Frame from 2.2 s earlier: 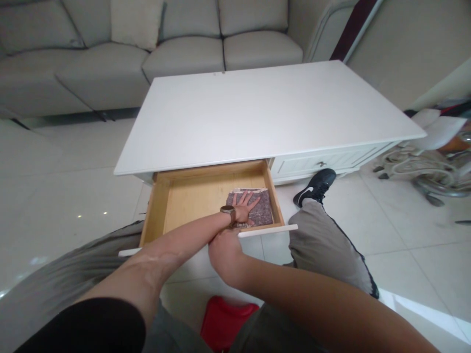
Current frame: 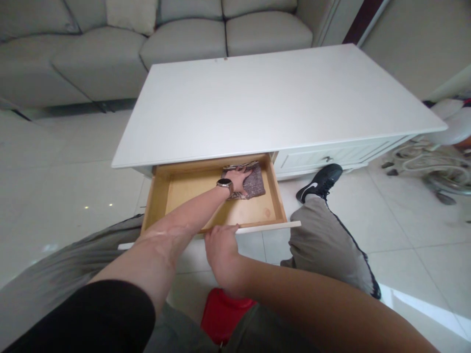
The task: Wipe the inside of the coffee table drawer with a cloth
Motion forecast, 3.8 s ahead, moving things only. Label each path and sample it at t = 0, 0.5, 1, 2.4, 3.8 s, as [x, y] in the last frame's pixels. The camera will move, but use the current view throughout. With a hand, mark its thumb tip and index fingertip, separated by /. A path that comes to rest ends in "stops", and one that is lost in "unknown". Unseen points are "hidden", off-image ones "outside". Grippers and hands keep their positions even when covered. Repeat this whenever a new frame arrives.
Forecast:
patterned brown cloth: [248, 181] [255, 184] [259, 203] [190, 204] [193, 198]
left hand: [246, 197]/[252, 171] [255, 202]/[263, 175] [255, 216]/[267, 193] [180, 218]/[198, 193] [194, 216]/[202, 188]

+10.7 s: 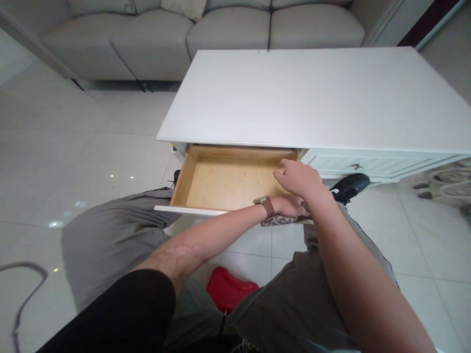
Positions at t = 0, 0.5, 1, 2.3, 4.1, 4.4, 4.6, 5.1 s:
patterned brown cloth: [206, 203] [219, 203] [215, 202] [213, 158] hidden [265, 162] [287, 168] [281, 170]
right hand: [276, 172]/[280, 168] [277, 176]/[279, 171] [276, 183]/[279, 176] [268, 181]/[269, 178] [247, 213]/[243, 215] [246, 215]/[243, 216] stops

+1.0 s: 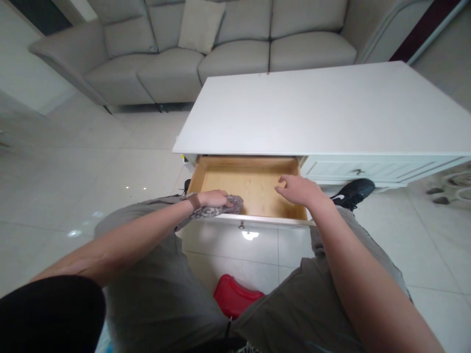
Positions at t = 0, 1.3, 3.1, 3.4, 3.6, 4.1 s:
patterned brown cloth: [222, 206] [220, 167] hidden [268, 170] [289, 174] [284, 176]
left hand: [237, 196]/[231, 199] [220, 154]/[226, 158] unknown
right hand: [277, 187]/[280, 181] [269, 185]/[271, 183] [251, 216]/[248, 218] stops

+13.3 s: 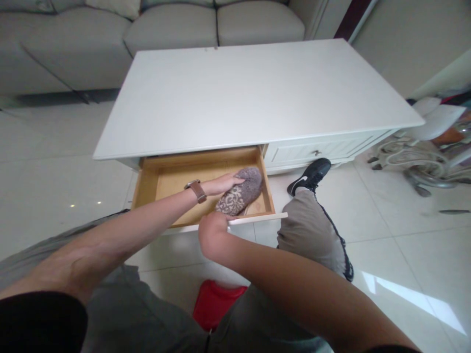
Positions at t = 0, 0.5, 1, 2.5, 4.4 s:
patterned brown cloth: [241, 191] [224, 184] [215, 189] [240, 185] [223, 176]
left hand: [248, 180]/[254, 173] [224, 195]/[234, 172] unknown

